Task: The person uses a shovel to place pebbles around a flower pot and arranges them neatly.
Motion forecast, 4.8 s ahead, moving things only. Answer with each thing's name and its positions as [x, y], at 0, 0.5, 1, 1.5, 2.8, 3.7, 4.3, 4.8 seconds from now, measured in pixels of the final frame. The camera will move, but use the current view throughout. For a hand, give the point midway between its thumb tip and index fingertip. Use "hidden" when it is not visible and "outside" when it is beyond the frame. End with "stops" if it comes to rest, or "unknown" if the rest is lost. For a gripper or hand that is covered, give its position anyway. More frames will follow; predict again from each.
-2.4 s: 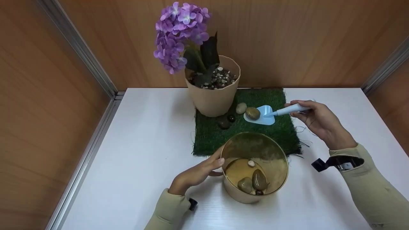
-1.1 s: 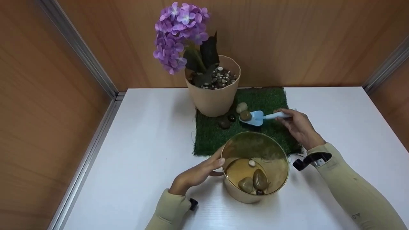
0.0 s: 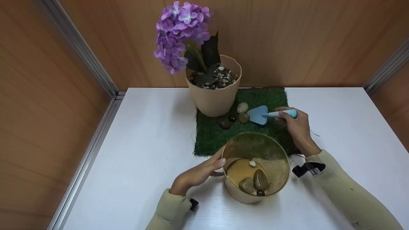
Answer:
light blue shovel: [267, 115] [283, 111] [296, 117] [277, 144] [259, 168] [252, 179] [255, 176] [261, 173]
right hand: [277, 110] [300, 106] [322, 111] [295, 138] [255, 169] [250, 173] [254, 167] [266, 157]

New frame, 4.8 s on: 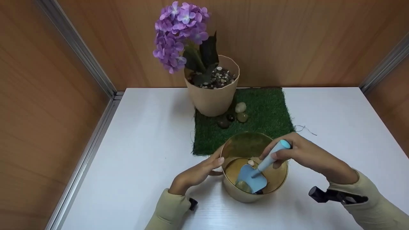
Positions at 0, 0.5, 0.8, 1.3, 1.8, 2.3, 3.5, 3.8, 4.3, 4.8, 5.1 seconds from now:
light blue shovel: [259, 171] [262, 167] [264, 164] [266, 157] [275, 137] [281, 113] [258, 124] [258, 125] [258, 124] [261, 121] [271, 117]
pale green-grey pebble: [243, 187] [243, 184] [243, 182] [243, 173] [248, 147] [253, 117] [238, 125] [239, 125] [239, 125] [235, 124] [235, 124]
right hand: [264, 155] [272, 149] [275, 146] [279, 139] [293, 120] [301, 100] [269, 115] [269, 116] [268, 115] [270, 114] [286, 111]

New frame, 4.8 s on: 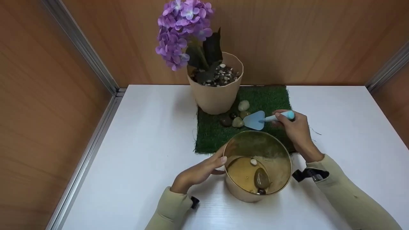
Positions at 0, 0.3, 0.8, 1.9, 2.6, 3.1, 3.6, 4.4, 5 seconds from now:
light blue shovel: [265, 119] [276, 116] [290, 126] [261, 154] [259, 166] [257, 178] [257, 179] [260, 176] [264, 167]
small white pebble: [254, 162] [254, 162] [254, 162] [254, 162] [250, 173] hidden hidden hidden [241, 186]
right hand: [274, 113] [291, 110] [315, 116] [259, 160] [257, 166] [254, 176] [253, 178] [262, 169] [273, 152]

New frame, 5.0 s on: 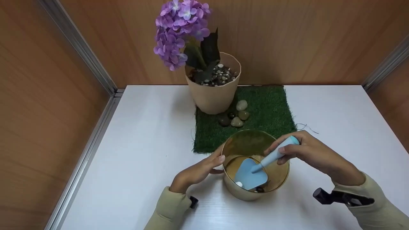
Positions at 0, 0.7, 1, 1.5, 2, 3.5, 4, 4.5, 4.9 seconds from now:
light blue shovel: [261, 165] [264, 159] [270, 148] [286, 117] [283, 110] [280, 109] [292, 112] [280, 137] [268, 154]
small white pebble: [239, 184] [237, 176] [241, 162] [255, 122] [257, 109] [252, 111] stops
right hand: [271, 151] [278, 142] [286, 133] [307, 106] [300, 101] [292, 107] [315, 105] [300, 125] [278, 149]

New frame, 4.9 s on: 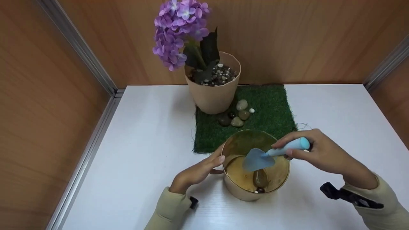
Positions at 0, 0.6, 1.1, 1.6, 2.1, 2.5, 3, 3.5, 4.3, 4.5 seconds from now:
light blue shovel: [268, 154] [269, 158] [263, 162] [263, 165] [261, 170] [259, 173] [256, 175] [256, 173] [258, 170] [261, 169]
large oval brown pebble: [260, 178] [260, 178] [260, 178] [258, 184] [255, 188] [252, 191] [252, 191] [251, 190] [248, 189] [248, 188]
right hand: [278, 149] [268, 159] [261, 165] [259, 165] [258, 166] [257, 165] [253, 171] [253, 167] [261, 155] [265, 152]

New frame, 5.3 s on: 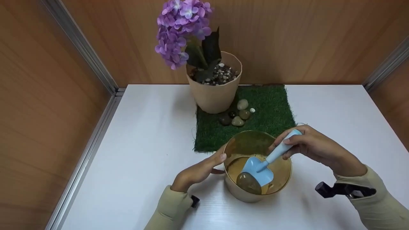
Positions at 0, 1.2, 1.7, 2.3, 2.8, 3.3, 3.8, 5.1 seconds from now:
light blue shovel: [265, 164] [263, 164] [266, 164] [267, 162] [273, 150] [288, 121] [286, 106] [272, 102]
large oval brown pebble: [249, 183] [245, 183] [247, 183] [247, 180] [251, 164] [261, 128] [262, 106] [253, 101]
right hand: [276, 144] [272, 147] [277, 145] [280, 143] [289, 134] [308, 109] [305, 97] [281, 99]

